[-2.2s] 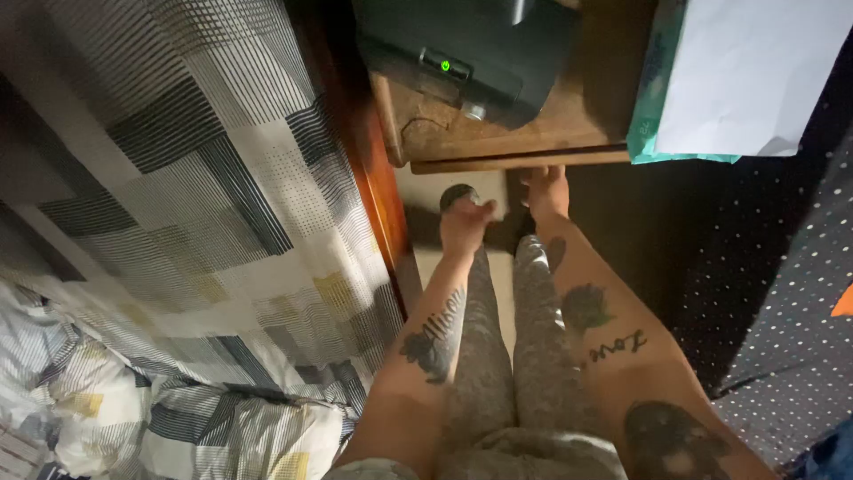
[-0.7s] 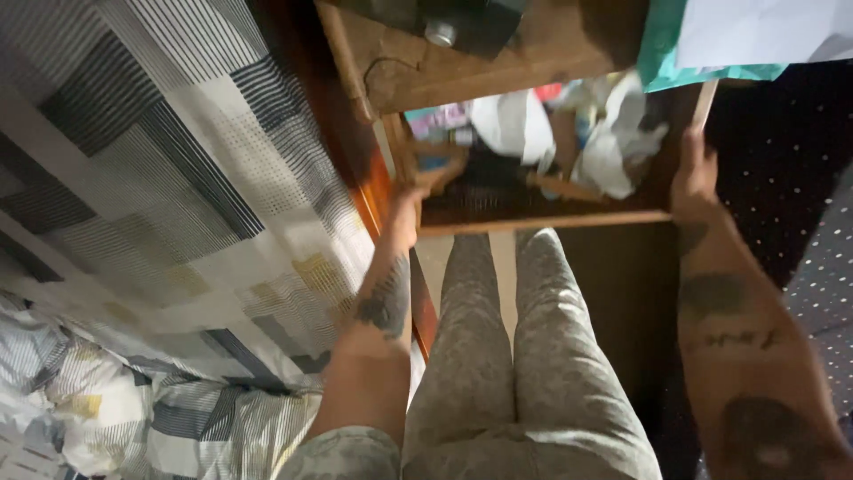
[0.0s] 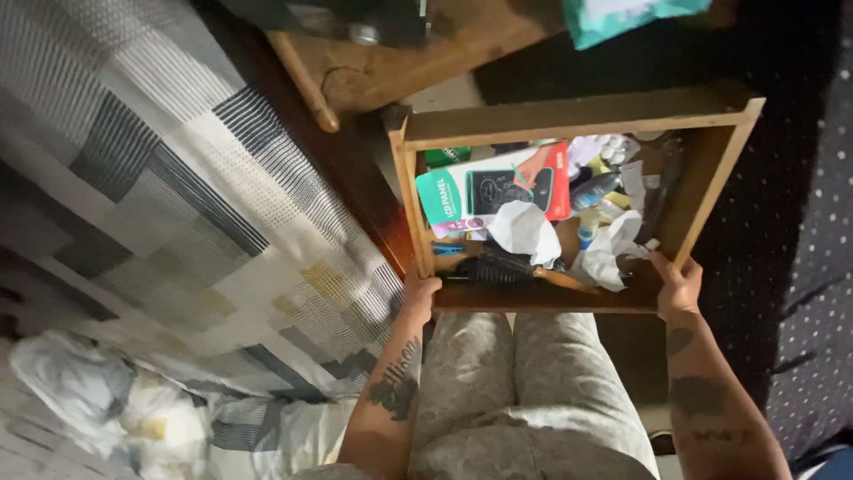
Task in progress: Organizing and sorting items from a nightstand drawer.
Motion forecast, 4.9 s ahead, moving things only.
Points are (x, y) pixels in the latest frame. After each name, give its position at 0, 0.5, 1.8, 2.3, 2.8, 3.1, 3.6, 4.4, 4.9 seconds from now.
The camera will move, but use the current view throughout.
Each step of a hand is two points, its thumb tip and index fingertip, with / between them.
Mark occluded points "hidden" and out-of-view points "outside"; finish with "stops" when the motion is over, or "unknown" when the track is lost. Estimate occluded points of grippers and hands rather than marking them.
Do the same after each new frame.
wooden drawer: (566, 207) (631, 179) (682, 151) (707, 173) (665, 176) (670, 179) (703, 170) (707, 181) (709, 180)
black plastic hairbrush: (490, 272) (516, 236) (559, 152) (596, 129) (571, 125) (579, 123) (616, 105) (604, 125) hidden
left hand: (441, 283)/(422, 257) (459, 225)/(465, 182) (530, 105)/(514, 108) (621, 64)/(621, 54) outside outside outside (579, 72)/(569, 66) (564, 63)/(553, 64)
right hand: (655, 256)/(657, 252) (698, 260)/(696, 252) (683, 250)/(677, 242) (646, 269)/(634, 255) (630, 263)/(628, 251) (637, 268)/(640, 254) (669, 272)/(690, 249) (674, 271)/(707, 266) (679, 234)/(715, 259)

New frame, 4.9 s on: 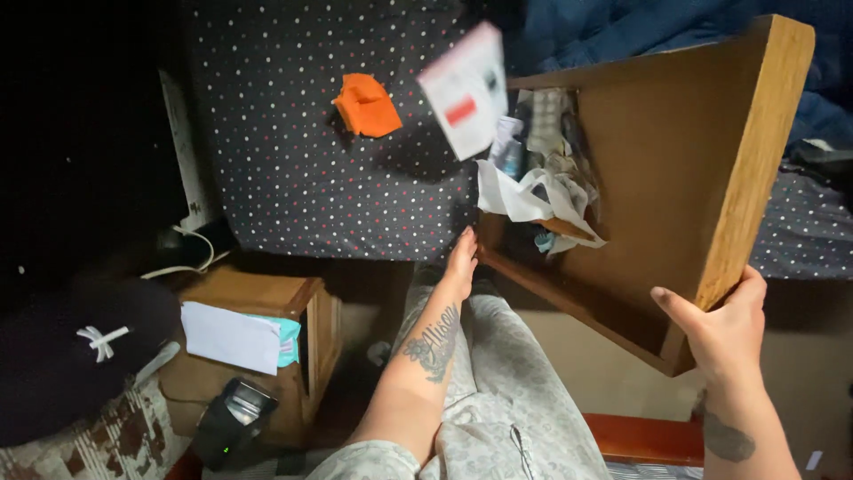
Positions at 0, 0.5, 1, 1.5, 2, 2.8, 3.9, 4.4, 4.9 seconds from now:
wooden drawer: (646, 193) (628, 158) (559, 152) (444, 153) (429, 132) (405, 114) (387, 97) (399, 80) (378, 98)
left hand: (468, 232)/(469, 227) (453, 267)/(445, 247) (457, 370)/(426, 326) (326, 323)/(213, 258) (243, 221)/(239, 203) (217, 217)/(225, 206) (206, 167)/(201, 172) (204, 184)/(208, 177) (189, 225)/(200, 209)
right hand: (659, 291)/(729, 264) (560, 300)/(681, 250) (492, 357)/(619, 289) (553, 249)/(540, 222) (583, 164)/(543, 153) (592, 136)/(558, 119) (570, 95)/(533, 100) (600, 110)/(554, 107) (595, 123)/(549, 118)

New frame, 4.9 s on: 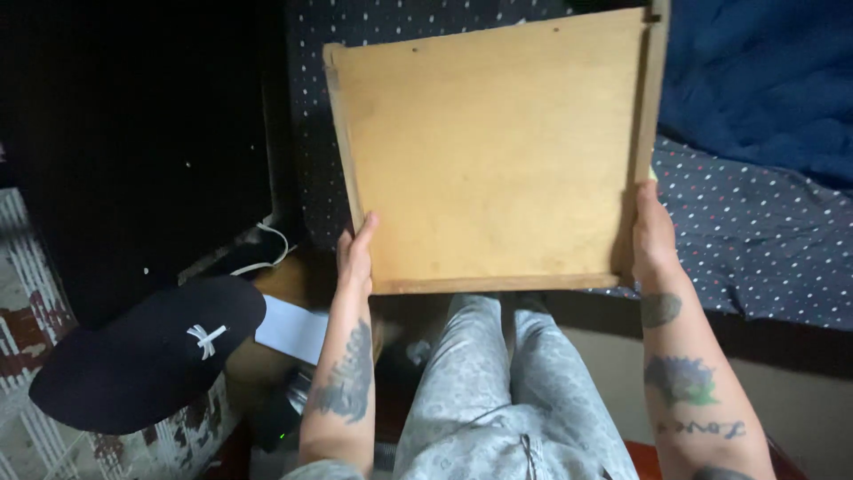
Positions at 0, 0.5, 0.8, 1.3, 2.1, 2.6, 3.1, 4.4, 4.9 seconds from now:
wooden drawer: (496, 157) (654, 294) (771, 471) (746, 455) (675, 420) (666, 426) (717, 455) outside (679, 372)
left hand: (374, 214)/(375, 214) (520, 464)/(511, 358) outside outside (504, 387)/(507, 376) (507, 371)/(503, 369) (475, 324)/(470, 325) (557, 421)/(545, 389) (548, 401)/(524, 354)
right hand: (651, 184)/(620, 185) (736, 386)/(704, 345) outside/(774, 466) outside outside outside outside unknown

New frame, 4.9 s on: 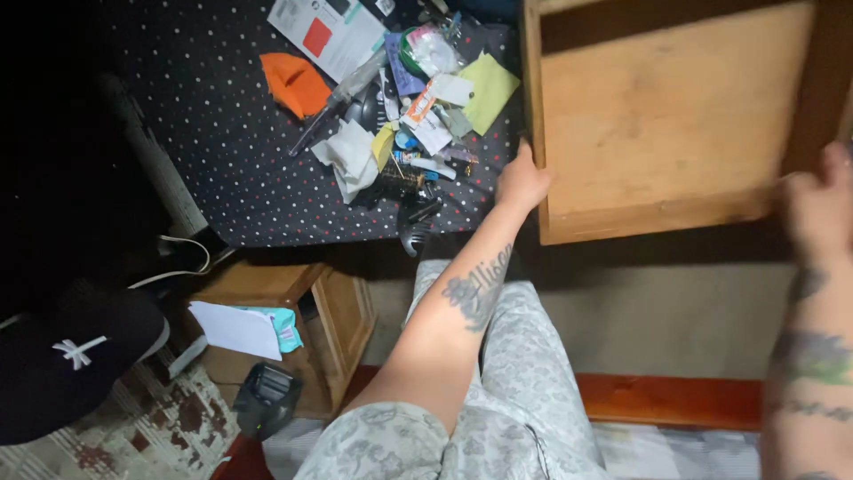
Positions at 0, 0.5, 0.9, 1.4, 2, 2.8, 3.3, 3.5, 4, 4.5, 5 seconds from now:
wooden drawer: (680, 113) (682, 132) (700, 156) (685, 253) (143, 130) (41, 153) outside outside outside (107, 87) outside
orange cloth: (295, 85) (295, 85) (295, 85) (295, 85) (295, 85) (295, 85) (295, 85) (295, 85) (295, 85) (481, 49) (446, 11)
left hand: (549, 171)/(522, 135) (553, 215)/(531, 192) (554, 236)/(523, 197) (504, 322)/(467, 261) (281, 303)/(282, 273) (200, 324)/(214, 299) (164, 348)/(186, 312) (144, 354)/(169, 311) (159, 310)/(183, 270) (247, 297)/(259, 284) (176, 191)/(173, 165)
right hand: (794, 181)/(833, 149) (689, 229)/(679, 228) (679, 248)/(671, 245) (644, 303)/(636, 304) (364, 215)/(379, 194) (340, 40)/outside outside outside (288, 9)/outside (405, 38)/(385, 30) (354, 43)/outside

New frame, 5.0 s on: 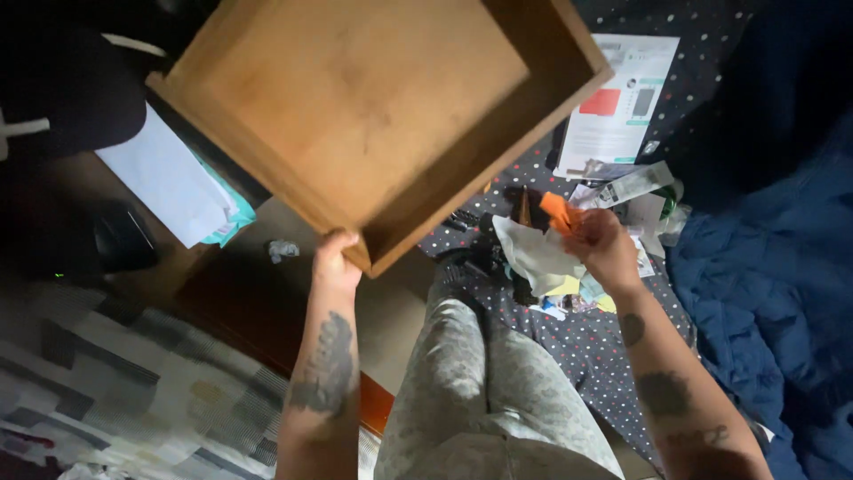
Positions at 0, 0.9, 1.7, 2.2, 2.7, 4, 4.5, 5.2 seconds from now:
wooden drawer: (380, 93) (345, 75) stops
orange cloth: (561, 213) (382, 185) stops
black plastic hairbrush: (464, 260) (441, 272) (448, 284) (457, 277) (409, 217) (396, 213) stops
metal nail clipper: hidden hidden hidden hidden hidden (456, 211) (444, 316) (440, 312)
left hand: (352, 238)/(346, 211) (447, 285)/(427, 263) (434, 274)/(435, 268) (448, 278)/(444, 272) (441, 271)/(407, 254) (446, 260)/(450, 262) (419, 337)/(410, 291) (431, 334)/(405, 321)
right hand: (562, 242)/(578, 224) (520, 182)/(524, 147) (534, 168)/(537, 160) (529, 159)/(537, 155) (481, 165)/(491, 155) (463, 224)/(468, 221) (463, 297)/(459, 296) (458, 292)/(459, 285)

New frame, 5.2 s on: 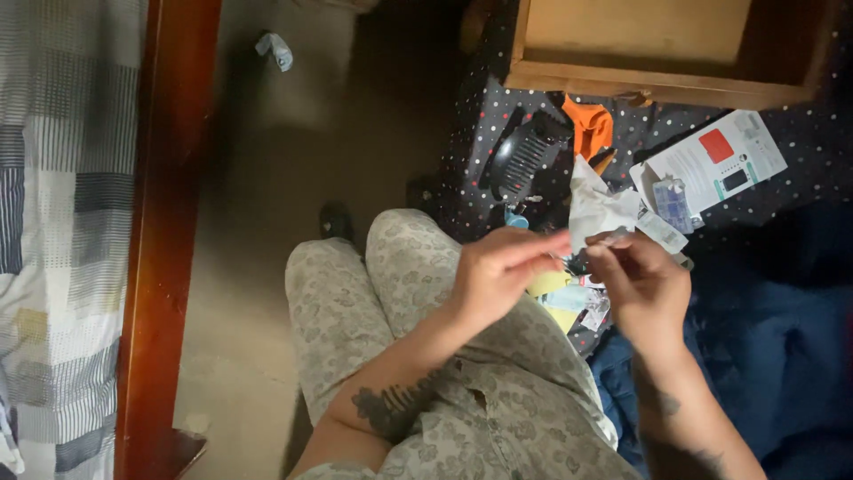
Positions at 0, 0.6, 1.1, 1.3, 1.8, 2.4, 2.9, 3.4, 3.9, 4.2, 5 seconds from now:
metal nail clipper: (576, 253) (551, 297) (559, 328) (564, 321) (564, 317) (552, 273) (549, 272) (552, 240) (590, 142) (580, 51) (560, 38)
left hand: (555, 263)/(564, 233) (542, 337)/(565, 329) (560, 362)/(563, 369) (558, 358)/(567, 365) (551, 339)/(563, 315) (516, 287)/(527, 271) (541, 290)/(538, 279) (550, 252)/(542, 234) (564, 172)/(572, 131) (553, 78)/(556, 51) (549, 35)/(545, 37)
right hand: (596, 252)/(601, 248) (571, 296)/(563, 280) (571, 351)/(587, 324) (582, 340)/(542, 313) (582, 302)/(549, 298) (548, 290)/(545, 281) (555, 280)/(534, 264) (559, 253)/(549, 235) (575, 159)/(571, 152) (585, 116)/(596, 99) (558, 155)/(557, 147)

